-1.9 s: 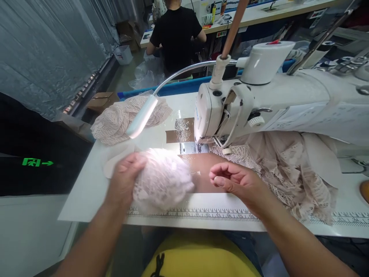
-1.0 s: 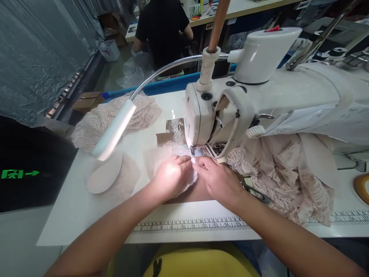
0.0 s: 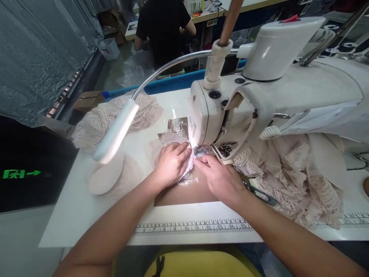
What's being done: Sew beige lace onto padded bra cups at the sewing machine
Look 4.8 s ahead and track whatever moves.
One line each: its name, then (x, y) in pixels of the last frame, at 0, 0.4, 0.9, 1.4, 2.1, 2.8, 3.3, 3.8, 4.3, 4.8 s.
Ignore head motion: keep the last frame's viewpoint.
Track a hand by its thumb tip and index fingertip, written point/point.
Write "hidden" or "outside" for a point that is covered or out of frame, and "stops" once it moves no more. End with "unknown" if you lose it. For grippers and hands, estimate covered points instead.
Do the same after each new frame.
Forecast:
beige padded bra cup with lace: (172, 156) (175, 172) (191, 202) (186, 191) (175, 177) (173, 176) (173, 176) (174, 176) (174, 175) (173, 156)
left hand: (188, 159)/(191, 151) (180, 184)/(193, 182) (194, 185)/(198, 175) (191, 178)/(196, 157) (189, 178)/(187, 180) (189, 187)/(198, 182) (190, 187)/(201, 182) (189, 177)/(197, 167) (185, 175)/(195, 164) (185, 161)/(194, 152)
right hand: (208, 168)/(194, 160) (208, 169)/(194, 164) (209, 172)/(196, 166) (207, 166)/(197, 161) (218, 174)/(205, 171) (216, 194)/(200, 187) (217, 191)/(202, 186) (218, 189)/(202, 183) (217, 186)/(203, 183) (212, 171)/(200, 167)

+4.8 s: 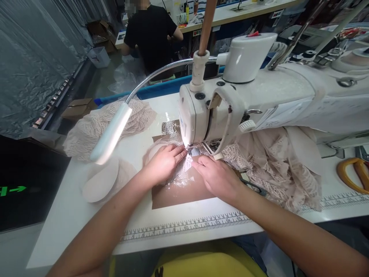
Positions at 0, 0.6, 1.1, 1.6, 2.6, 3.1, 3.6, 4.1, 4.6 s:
beige padded bra cup with lace: (168, 158) (165, 153) (163, 153) (173, 177) (172, 171) stops
left hand: (180, 162)/(188, 153) (179, 161)/(189, 155) (176, 158)/(184, 151) (184, 169)/(185, 165) (182, 166)/(184, 159) (187, 173)/(191, 163) (160, 157)/(160, 161) (173, 167)/(175, 159) (175, 168)/(176, 157)
right hand: (206, 169)/(195, 167) (203, 165)/(190, 159) (202, 165)/(191, 159) (203, 163)/(194, 159) (201, 178)/(192, 179) (204, 168)/(195, 166) (193, 184)/(189, 181) (203, 173)/(195, 174) (202, 171)/(195, 171)

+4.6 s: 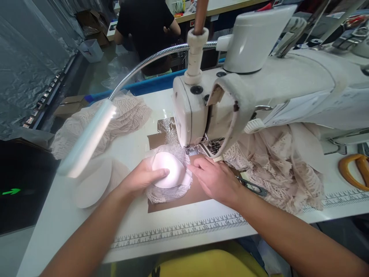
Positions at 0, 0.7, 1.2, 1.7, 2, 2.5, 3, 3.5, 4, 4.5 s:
beige padded bra cup with lace: (168, 171) (168, 167) (167, 162) (165, 160) (166, 160) (164, 157) (164, 155) (164, 158) stops
left hand: (171, 170)/(172, 157) (169, 164)/(169, 152) (167, 160)/(166, 147) (164, 161)/(163, 147) (164, 163)/(163, 151) (153, 177)/(151, 180) (180, 170)/(189, 164) (183, 169)/(190, 159) (181, 176)/(185, 173) (182, 178)/(184, 175)
right hand: (200, 171)/(192, 171) (200, 166)/(189, 161) (199, 167)/(188, 161) (198, 166)/(188, 161) (199, 164)/(189, 160) (199, 167)/(186, 161) (199, 169)/(188, 165) (199, 165)/(188, 159) (200, 169)/(190, 167) (197, 177)/(186, 173)

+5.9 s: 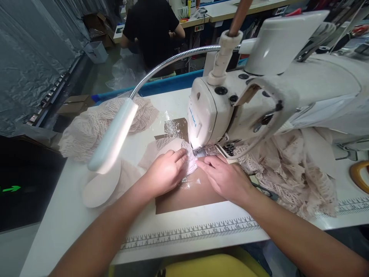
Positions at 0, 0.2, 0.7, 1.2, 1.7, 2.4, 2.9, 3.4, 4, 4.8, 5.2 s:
beige padded bra cup with lace: (173, 156) (172, 156) (172, 155) (173, 154) (170, 152) (161, 142) (149, 142) stops
beige padded bra cup with lace: (103, 184) (103, 184) (103, 184) (103, 184) (103, 184) (103, 184) (100, 191) (187, 223) (197, 192) (192, 187) (184, 181)
left hand: (186, 169)/(187, 159) (190, 172)/(195, 164) (192, 175)/(195, 167) (189, 176)/(194, 172) (188, 169)/(193, 163) (175, 152)/(176, 143) (107, 169)/(97, 164) (177, 208)/(177, 196) (182, 161)/(186, 160) (193, 175)/(194, 159) (183, 169)/(193, 158)
right hand: (208, 168)/(196, 163) (207, 173)/(195, 170) (207, 172)/(196, 170) (209, 166)/(197, 159) (206, 168)/(194, 160) (203, 169)/(195, 163) (204, 172)/(195, 165) (209, 173)/(201, 170) (204, 174)/(199, 169) (203, 170)/(198, 161) (206, 167)/(198, 161)

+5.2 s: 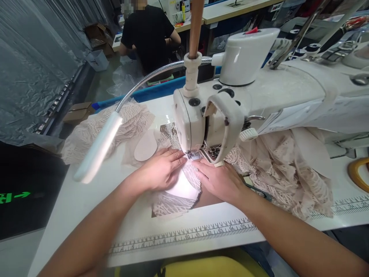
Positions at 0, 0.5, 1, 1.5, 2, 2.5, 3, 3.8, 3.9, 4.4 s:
beige padded bra cup with lace: (178, 185) (174, 184) (173, 180) (172, 179) (172, 177) (172, 173) (171, 169) stops
left hand: (177, 173)/(187, 162) (188, 181)/(191, 170) (184, 176)/(187, 164) (188, 181)/(194, 169) (187, 177)/(192, 164) (183, 172)/(192, 163) (182, 169)/(187, 158) (178, 172)/(175, 179) (180, 175)/(176, 178) (176, 174)/(169, 183)
right hand: (199, 170)/(192, 164) (202, 171)/(193, 171) (202, 169)/(190, 166) (201, 166)/(193, 164) (197, 167)/(192, 164) (198, 168)/(192, 165) (199, 169)/(190, 162) (199, 180)/(188, 178) (200, 180)/(188, 178) (202, 179)/(189, 179)

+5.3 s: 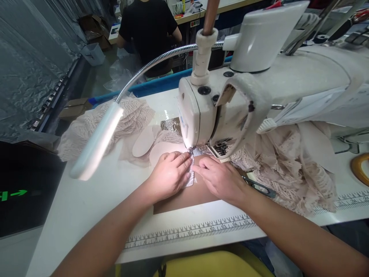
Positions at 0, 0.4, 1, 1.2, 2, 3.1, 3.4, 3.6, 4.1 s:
beige padded bra cup with lace: (171, 160) (171, 159) (171, 158) (171, 158) (171, 158) (167, 148) (166, 147) (166, 147) (180, 176)
left hand: (190, 173)/(193, 160) (187, 177)/(192, 165) (187, 183)/(194, 176) (188, 183)/(194, 177) (187, 172)/(192, 162) (182, 166)/(191, 159) (182, 164)/(189, 155) (183, 164)/(186, 151) (193, 181)/(190, 170)
right hand: (202, 172)/(193, 169) (205, 174)/(193, 172) (204, 184)/(193, 182) (205, 185)/(194, 183) (204, 181)/(196, 182) (203, 164)/(193, 160) (204, 165)/(192, 160) (205, 166)/(193, 160) (208, 166)/(197, 158)

